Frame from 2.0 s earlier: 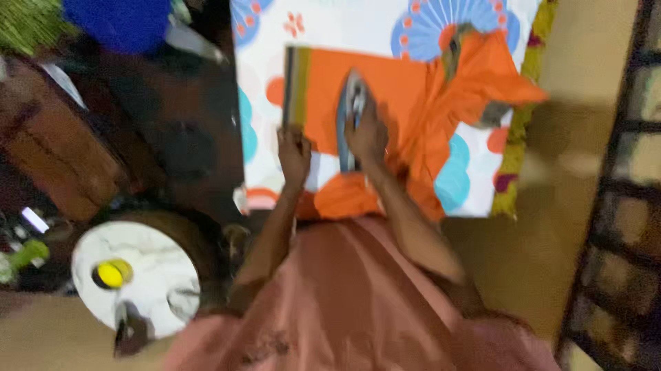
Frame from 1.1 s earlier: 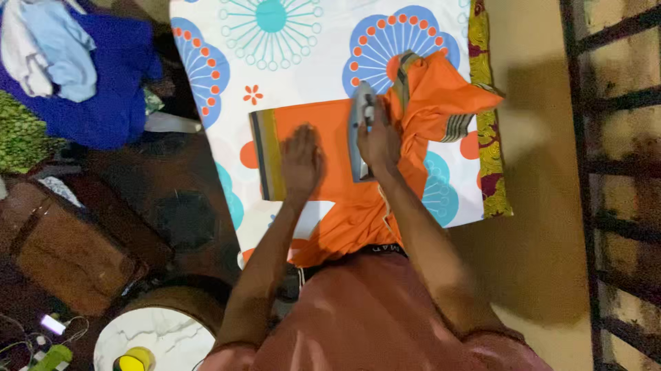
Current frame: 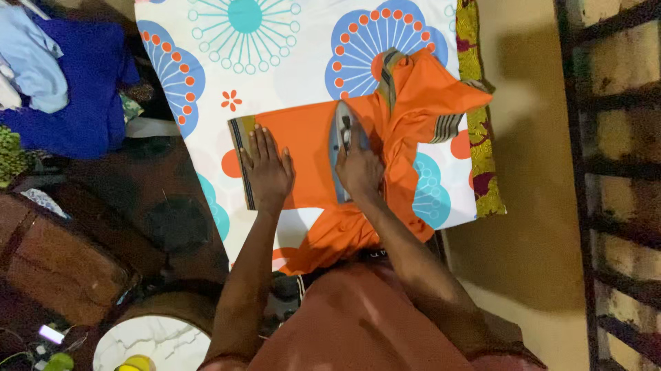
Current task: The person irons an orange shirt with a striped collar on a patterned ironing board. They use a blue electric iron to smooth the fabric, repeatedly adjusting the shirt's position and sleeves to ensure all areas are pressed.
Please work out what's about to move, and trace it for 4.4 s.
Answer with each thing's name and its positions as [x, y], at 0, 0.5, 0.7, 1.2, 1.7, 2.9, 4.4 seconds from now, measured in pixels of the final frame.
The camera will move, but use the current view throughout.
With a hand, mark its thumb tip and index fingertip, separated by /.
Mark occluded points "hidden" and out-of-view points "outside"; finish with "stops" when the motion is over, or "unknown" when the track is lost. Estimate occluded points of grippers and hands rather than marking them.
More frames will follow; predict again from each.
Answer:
blue electric iron: [349, 150] [327, 130] [325, 124] [315, 162] [316, 167] [294, 166] [271, 190]
left hand: [285, 149]/[263, 129] [285, 152]/[264, 129] [292, 177]/[270, 156] [294, 188]/[272, 167] [294, 189]/[273, 169] [277, 209]/[259, 191] [262, 215]/[259, 219]
right hand: [341, 150]/[359, 119] [316, 123]/[324, 96] [311, 112]/[323, 89] [305, 148]/[306, 130] [316, 154]/[329, 149] [275, 161]/[282, 141] [250, 191]/[261, 175]

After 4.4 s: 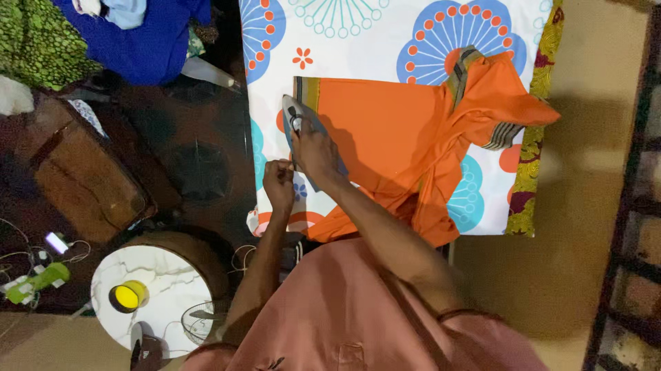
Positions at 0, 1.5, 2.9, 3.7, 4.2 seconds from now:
blue electric iron: [310, 140] [357, 113] [342, 98] [350, 99] [347, 93]
orange shirt with striped collar: [411, 146] [413, 134] [411, 132] stops
left hand: [291, 165]/[288, 168] [315, 96]/[312, 72] stops
right hand: [291, 134]/[305, 124] [345, 106]/[360, 89] [331, 90]/[344, 74] [340, 89]/[355, 77] [336, 85]/[354, 71]

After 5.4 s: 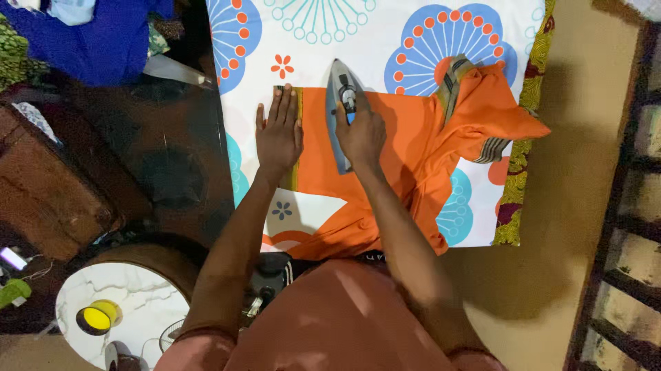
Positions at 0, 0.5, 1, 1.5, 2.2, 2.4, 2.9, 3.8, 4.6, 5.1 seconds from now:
blue electric iron: [348, 116] [332, 116] [342, 124] [366, 133] [337, 131] [342, 134] [371, 132] [333, 131] [380, 125] [395, 131]
left hand: [297, 121]/[292, 92] [299, 120]/[294, 91] [300, 125]/[299, 89] [297, 124]/[310, 94] [298, 126]/[294, 90] [297, 126]/[291, 90] stops
right hand: [337, 107]/[356, 90] [318, 109]/[334, 89] [327, 110]/[348, 95] [355, 124]/[368, 93] [320, 122]/[332, 93] [326, 123]/[340, 95] [361, 121]/[378, 94] [318, 122]/[330, 93] [379, 112]/[404, 88] [395, 117]/[418, 96]

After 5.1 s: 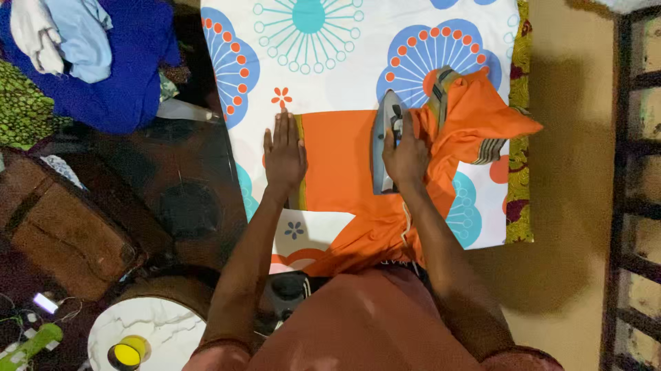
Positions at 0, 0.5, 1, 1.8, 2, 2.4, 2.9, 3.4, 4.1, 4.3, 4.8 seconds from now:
blue electric iron: [390, 143] [363, 151] [344, 152] [331, 150] [336, 140] [334, 141] [331, 142] [330, 143] [331, 135] stops
right hand: [389, 131]/[407, 109] [357, 145]/[363, 116] [336, 148]/[339, 119] [320, 142]/[323, 113] [322, 133]/[333, 107] [321, 135]/[331, 106] [317, 139]/[325, 108] [316, 136]/[325, 106] [318, 126]/[328, 99] [318, 125]/[330, 106] [321, 126]/[320, 101]

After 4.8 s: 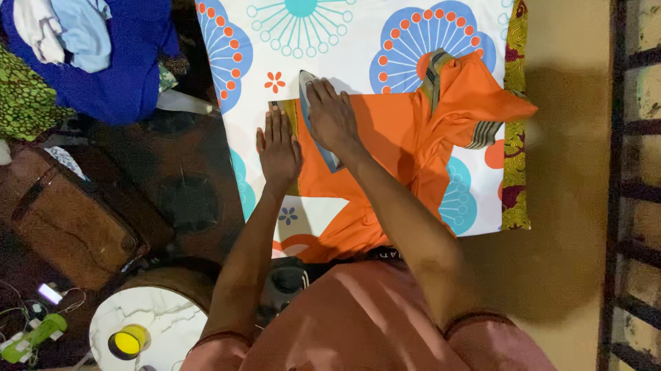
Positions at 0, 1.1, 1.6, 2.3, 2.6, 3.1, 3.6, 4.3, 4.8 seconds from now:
blue electric iron: [323, 121] [384, 128] [366, 137] [330, 132] [325, 137] [387, 137] [372, 146] [383, 146] [374, 174]
left hand: [294, 138]/[283, 113] [292, 137]/[279, 113] [291, 138]/[280, 115] [287, 136]/[265, 118] [290, 139]/[270, 134] [300, 162]/[292, 166] [298, 173]/[292, 162] [298, 195]/[296, 195] [326, 198]/[324, 201]
right hand: [313, 112]/[312, 86] [384, 113]/[394, 90] [361, 125]/[364, 103] [320, 124]/[317, 101] [309, 125]/[309, 103] [386, 119]/[399, 99] [364, 133]/[368, 114] [376, 131]/[384, 110] [371, 171]/[375, 140]

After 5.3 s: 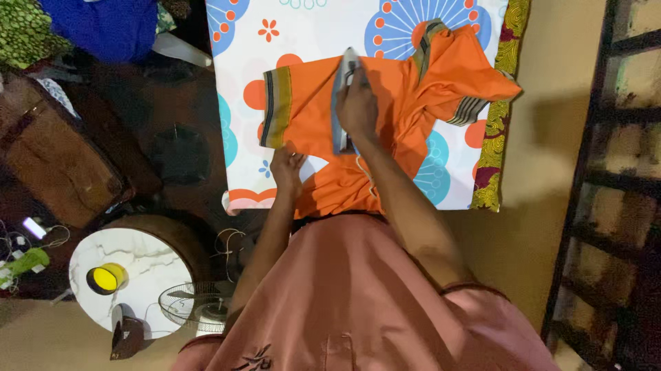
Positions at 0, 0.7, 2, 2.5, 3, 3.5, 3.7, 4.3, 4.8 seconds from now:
blue electric iron: [350, 103] [341, 110] [325, 87] [354, 85] [319, 108] [390, 90] [389, 102] [432, 154] [461, 187]
orange shirt with striped collar: [382, 118] [386, 125] [387, 118] [388, 118] [392, 117] [385, 116] [384, 120] [364, 111] [360, 118]
left hand: [285, 149]/[288, 150] [273, 82]/[271, 77] [277, 70]/[270, 69] [283, 89]/[272, 85] [290, 63]/[285, 57] [289, 109]/[278, 111] [288, 108]/[278, 111] [211, 74]/[209, 82] [207, 102]/[192, 109]
right hand: [342, 86]/[361, 62] [331, 97]/[347, 77] [316, 73]/[334, 51] [348, 70]/[362, 50] [307, 101]/[320, 74] [391, 73]/[417, 54] [389, 85]/[415, 65] [429, 137]/[447, 113] [457, 176]/[479, 160]

